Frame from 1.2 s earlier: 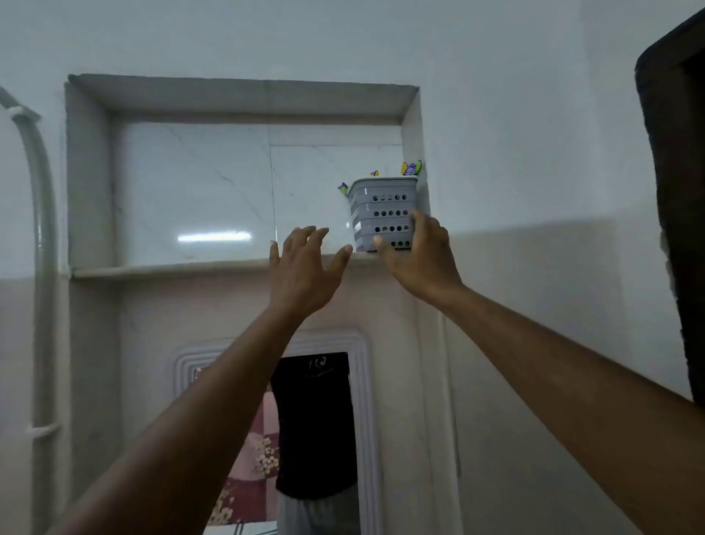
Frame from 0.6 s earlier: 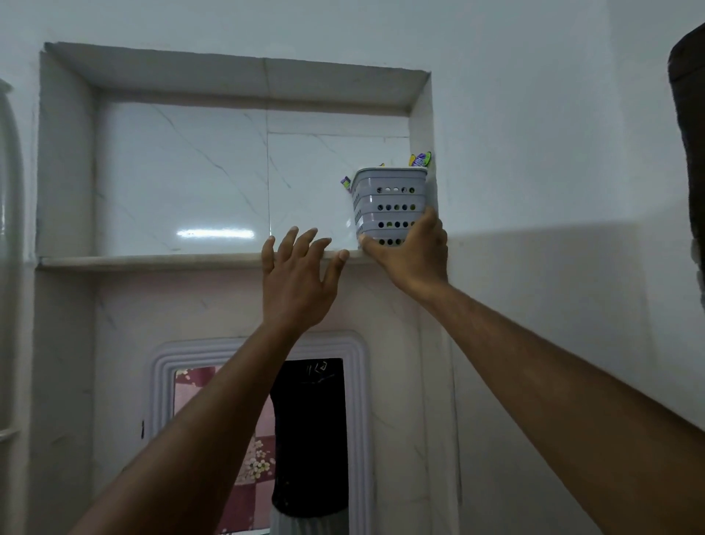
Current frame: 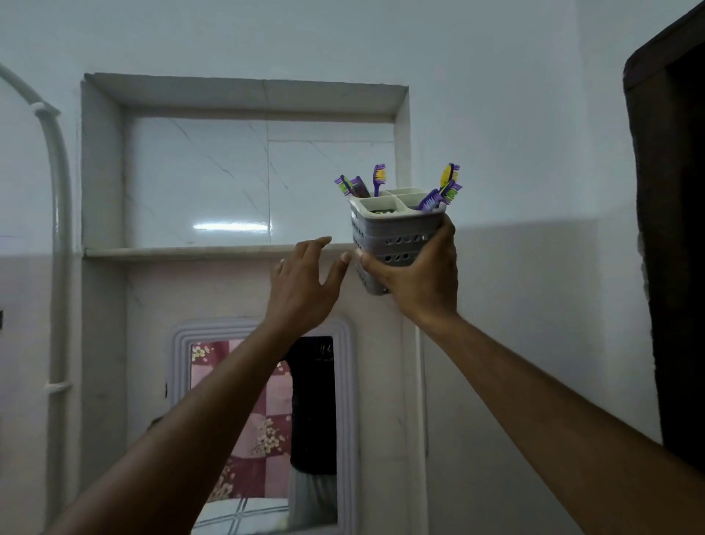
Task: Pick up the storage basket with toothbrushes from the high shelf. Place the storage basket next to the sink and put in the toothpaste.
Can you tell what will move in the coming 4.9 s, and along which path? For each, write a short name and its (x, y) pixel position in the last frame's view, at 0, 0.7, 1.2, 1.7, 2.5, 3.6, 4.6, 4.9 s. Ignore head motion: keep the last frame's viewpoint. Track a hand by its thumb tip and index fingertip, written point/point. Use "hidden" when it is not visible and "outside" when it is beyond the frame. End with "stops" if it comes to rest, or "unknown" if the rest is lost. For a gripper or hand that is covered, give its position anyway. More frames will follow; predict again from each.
grey perforated toothbrush basket: (397, 239) (409, 505) outside outside outside outside outside outside
left hand: (345, 256)/(327, 236) outside/(319, 502) outside outside outside outside outside outside
right hand: (350, 250)/(435, 208) outside/(439, 456) outside outside outside outside outside outside

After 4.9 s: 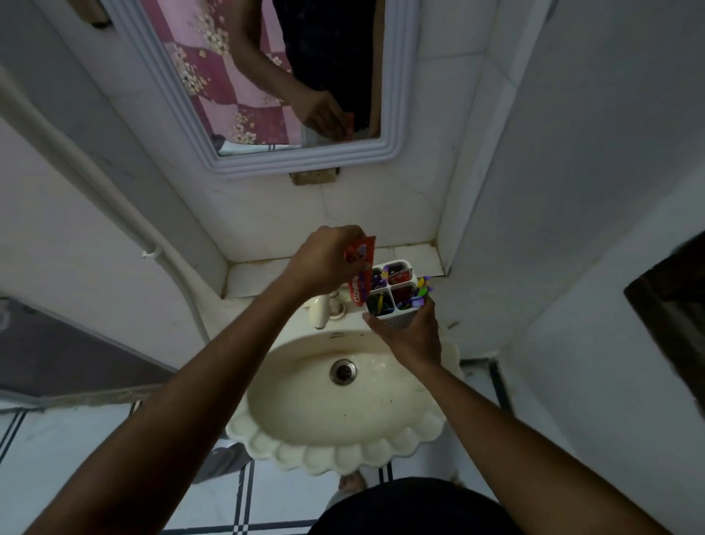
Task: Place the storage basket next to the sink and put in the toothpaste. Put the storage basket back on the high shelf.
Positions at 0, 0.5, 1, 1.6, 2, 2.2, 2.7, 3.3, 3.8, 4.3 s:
grey perforated toothbrush basket: (392, 293) (394, 294) (399, 297) (396, 297) (389, 296) (388, 292) (428, 233) outside hidden hidden
red toothpaste tube with white cap: (399, 276) (401, 276) (405, 275) (397, 276) (396, 276) (395, 271) (442, 181) hidden hidden hidden
orange-red toothpaste tube with red cap: (360, 270) (381, 296) (389, 302) (382, 302) (374, 299) (373, 291) (413, 196) hidden hidden hidden
left hand: (365, 262)/(362, 247) (370, 272)/(373, 265) (385, 283)/(388, 282) (375, 288)/(376, 283) (353, 267)/(354, 269) (350, 265)/(350, 265) (358, 219)/(347, 205) outside unknown
right hand: (363, 316)/(413, 294) (364, 314)/(417, 294) (364, 314)/(416, 295) (361, 315)/(413, 299) (352, 315)/(419, 296) (356, 314)/(414, 289) (396, 225)/(463, 197) unknown

